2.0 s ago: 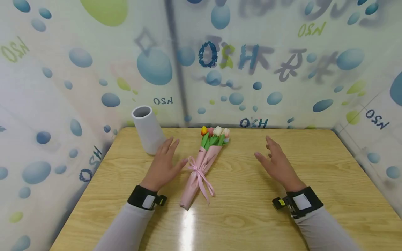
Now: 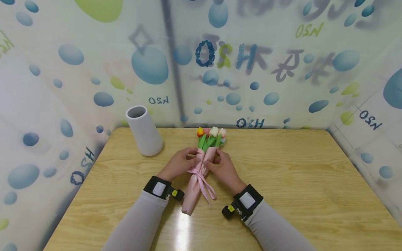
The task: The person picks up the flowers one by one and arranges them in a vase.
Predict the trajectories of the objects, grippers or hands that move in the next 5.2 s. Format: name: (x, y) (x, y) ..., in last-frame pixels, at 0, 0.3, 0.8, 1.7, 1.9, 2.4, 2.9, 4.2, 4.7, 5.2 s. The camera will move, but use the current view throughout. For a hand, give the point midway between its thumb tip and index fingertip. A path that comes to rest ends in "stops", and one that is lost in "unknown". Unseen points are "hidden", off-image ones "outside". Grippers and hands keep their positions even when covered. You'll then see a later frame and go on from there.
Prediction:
tulip bouquet in pink wrapping paper: (203, 165) (203, 166) (206, 167) (217, 172) (220, 173) (227, 175) (229, 173) stops
pink ribbon: (199, 174) (199, 174) (203, 176) (217, 182) (220, 182) (230, 184) (232, 182) stops
left hand: (196, 155) (197, 155) (200, 157) (210, 161) (213, 162) (219, 165) (221, 163) (215, 159) (215, 174) (219, 180)
right hand: (206, 155) (207, 155) (208, 156) (218, 159) (222, 160) (228, 161) (232, 159) (240, 155) (238, 171) (232, 188)

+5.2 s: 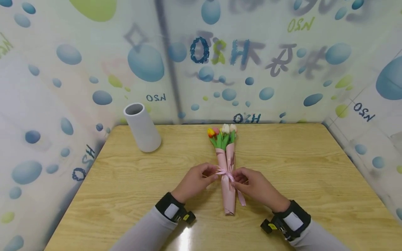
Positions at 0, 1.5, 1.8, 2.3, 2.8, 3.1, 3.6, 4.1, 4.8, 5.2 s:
right hand: (228, 181) (231, 183) (232, 183) (236, 183) (240, 183) (242, 184) (246, 185) (251, 187) (258, 191) (260, 192)

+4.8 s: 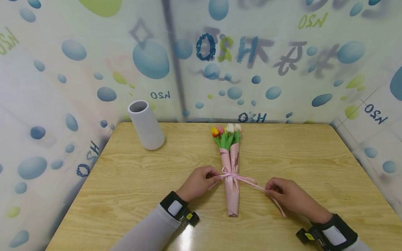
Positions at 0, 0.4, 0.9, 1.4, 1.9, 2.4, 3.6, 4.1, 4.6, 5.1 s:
left hand: (217, 179) (217, 179) (217, 179) (217, 178) (219, 177) (218, 178) (212, 179) (205, 181) (199, 182) (192, 183)
right hand: (262, 193) (265, 194) (268, 196) (264, 192) (238, 183) (232, 181) stops

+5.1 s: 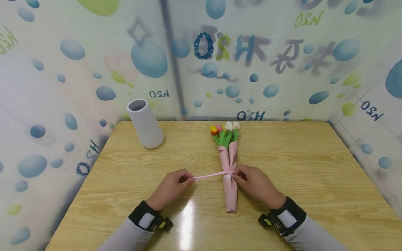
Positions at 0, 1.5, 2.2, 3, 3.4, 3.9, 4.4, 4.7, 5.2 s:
left hand: (191, 181) (181, 182) (167, 179) (148, 171) (148, 176) (158, 180) (218, 174) (227, 173) (225, 174)
right hand: (231, 178) (238, 180) (258, 178) (264, 184) (263, 183) (254, 168) (234, 167) (235, 171) (233, 173)

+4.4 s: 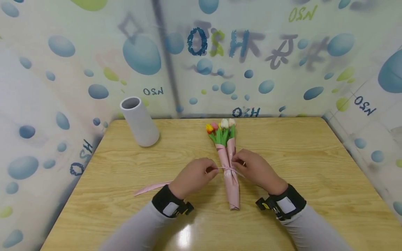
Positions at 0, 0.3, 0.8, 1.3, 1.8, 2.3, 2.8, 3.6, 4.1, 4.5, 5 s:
left hand: (214, 172) (222, 171) (221, 171) (218, 170) (213, 173) (214, 168) (223, 169) (219, 166) stops

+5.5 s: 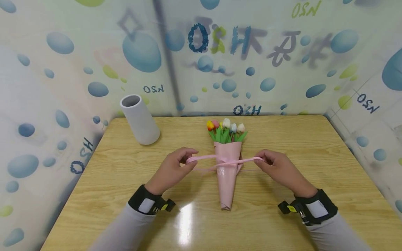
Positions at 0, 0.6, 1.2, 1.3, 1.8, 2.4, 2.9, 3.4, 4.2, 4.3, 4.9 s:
pink ribbon: (227, 162) (227, 172) stops
left hand: (194, 159) (153, 165) (135, 173) (134, 172) (136, 166) (178, 155) (209, 158) (216, 159) (215, 156) stops
right hand: (252, 161) (281, 164) (299, 172) (300, 171) (299, 163) (266, 148) (239, 150) (235, 152) (227, 154) (227, 154) (225, 157)

